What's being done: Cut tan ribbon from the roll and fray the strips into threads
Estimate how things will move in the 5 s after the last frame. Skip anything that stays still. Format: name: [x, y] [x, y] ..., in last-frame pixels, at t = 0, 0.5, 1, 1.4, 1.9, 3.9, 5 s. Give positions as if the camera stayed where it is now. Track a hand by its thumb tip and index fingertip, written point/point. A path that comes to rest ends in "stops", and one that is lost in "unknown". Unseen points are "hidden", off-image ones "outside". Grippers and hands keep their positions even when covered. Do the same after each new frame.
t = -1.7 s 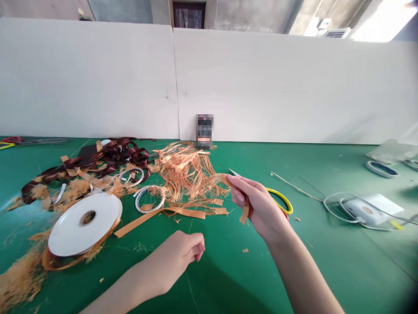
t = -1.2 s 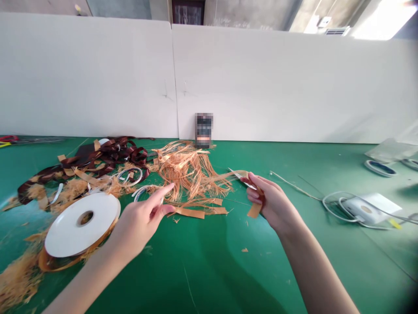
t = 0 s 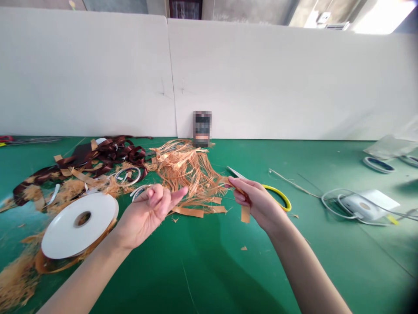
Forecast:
frayed tan ribbon strip: [225, 181] [226, 172] [213, 147] [209, 173] [212, 183] [217, 185] [222, 182]
left hand: [162, 194]/[153, 209] [191, 212]/[194, 220] [176, 163]/[166, 167] [194, 192]/[196, 195] [186, 187]/[180, 192] [191, 186]/[186, 203] [180, 231]/[177, 218]
right hand: [231, 176]/[226, 187] [230, 168]/[225, 176] [221, 145]/[216, 154] [209, 163]/[207, 172] [215, 178]/[214, 188] [225, 177]/[221, 184] [226, 175]/[221, 185]

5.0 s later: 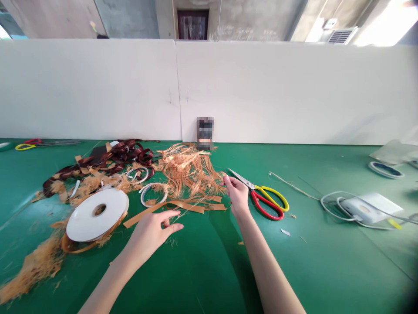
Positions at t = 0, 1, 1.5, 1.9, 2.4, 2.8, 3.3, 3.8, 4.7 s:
frayed tan ribbon strip: [222, 181] [214, 185] [216, 185] [214, 186] [215, 186] [211, 186] [204, 188] [207, 188] [211, 186]
left hand: [183, 222]/[180, 213] [198, 197]/[199, 215] [211, 208]/[211, 216] [198, 193]/[197, 208] [211, 202]/[212, 211] [192, 192]/[187, 197] [202, 198]/[202, 209] [190, 191]/[188, 201] [211, 208]/[209, 228]
right hand: [225, 175]/[220, 184] [217, 177]/[212, 186] [219, 176]/[215, 185] [216, 178]/[212, 187] [217, 177]/[213, 186] [214, 179]/[210, 187] [206, 182]/[203, 189] [211, 179]/[206, 185] [213, 181]/[212, 193]

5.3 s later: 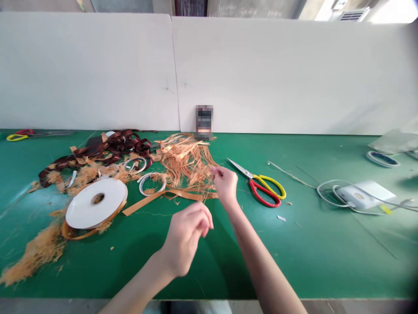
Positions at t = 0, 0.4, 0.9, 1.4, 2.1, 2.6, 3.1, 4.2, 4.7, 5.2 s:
frayed tan ribbon strip: [212, 174] [236, 171] [214, 170] [210, 176] [221, 176] [222, 175] [235, 173] [207, 186] [201, 187] [203, 190]
left hand: [207, 217]/[204, 241] [170, 204]/[177, 211] [208, 203]/[200, 187] [199, 195]/[199, 208] [163, 189]/[159, 206] [158, 180]/[161, 190] [135, 184]/[135, 189] [205, 186]/[207, 199] [207, 191]/[203, 190] [201, 192]/[202, 200]
right hand: [215, 168]/[213, 178] [242, 164]/[239, 173] [216, 161]/[213, 170] [211, 167]/[208, 177] [227, 168]/[223, 176] [228, 168]/[224, 176] [245, 166]/[238, 173] [208, 174]/[203, 178] [202, 179]/[198, 180] [206, 178]/[204, 179]

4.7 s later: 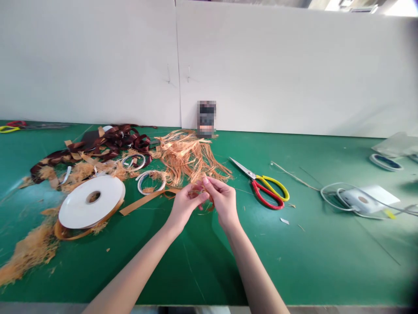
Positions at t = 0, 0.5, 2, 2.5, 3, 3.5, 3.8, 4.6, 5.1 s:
frayed tan ribbon strip: [202, 188] [205, 191] [206, 189] [207, 189] [206, 190] [210, 187] [210, 185] [213, 199] [211, 200]
left hand: [210, 192]/[205, 190] [203, 192]/[204, 201] [204, 195]/[203, 204] [202, 193]/[206, 201] [203, 191]/[205, 200] [204, 204]/[207, 212] [200, 205]/[204, 216] [188, 210]/[188, 218] [182, 215]/[183, 220]
right hand: [204, 179]/[200, 179] [209, 178]/[206, 178] [208, 181]/[219, 179] [213, 178]/[220, 176] [208, 183]/[214, 179] [217, 178]/[219, 177] [216, 177]/[215, 178] [266, 188]/[272, 182] [268, 196]/[272, 199]

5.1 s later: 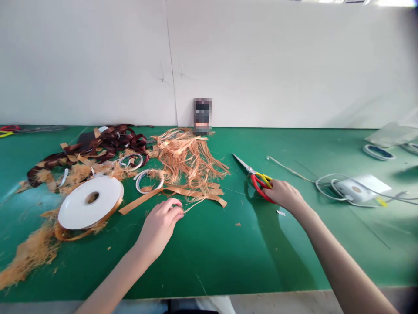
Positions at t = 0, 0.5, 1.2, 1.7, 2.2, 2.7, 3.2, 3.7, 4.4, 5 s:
frayed tan ribbon strip: [209, 196] [209, 197] [206, 197] [207, 196] [207, 197] [207, 197] [206, 197] [213, 192] [226, 183] [240, 188]
scissors with red and yellow handles: [256, 176] [263, 208] [236, 214] [235, 215] [255, 192] [270, 179] stops
left hand: [180, 212]/[182, 216] [179, 210]/[182, 212] [179, 205]/[181, 209] [177, 206]/[179, 213] [174, 203]/[177, 206] [128, 179]/[128, 171] [145, 186]/[140, 176] [216, 196]/[218, 184] [142, 166]/[141, 167] [122, 161]/[128, 157]
right hand: [265, 189]/[269, 192] [266, 218]/[277, 208] [247, 225]/[250, 211] [256, 219]/[254, 216] [263, 204]/[270, 205] [272, 180]/[283, 179] [217, 206]/[220, 209] [225, 200]/[235, 199] [252, 177]/[259, 172] [258, 182]/[263, 181]

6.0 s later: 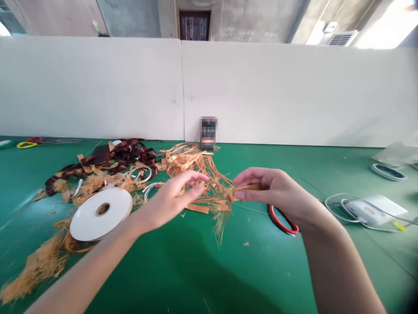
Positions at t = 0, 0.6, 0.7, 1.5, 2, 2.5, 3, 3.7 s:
frayed tan ribbon strip: [227, 195] [220, 176] [221, 176] [248, 160] [245, 170] [238, 169] [240, 176] [238, 177]
left hand: [202, 187]/[207, 180] [217, 171]/[218, 179] [213, 169]/[215, 179] [174, 174]/[174, 184] [244, 174]/[246, 181] [199, 163]/[200, 165] [231, 173]/[239, 175] [189, 166]/[192, 161]
right hand: [237, 195]/[235, 185] [225, 176]/[227, 164] [227, 174]/[230, 163] [279, 150]/[282, 143] [253, 168]/[254, 159] [254, 168]/[262, 164] [246, 177]/[252, 169] [252, 180]/[256, 176]

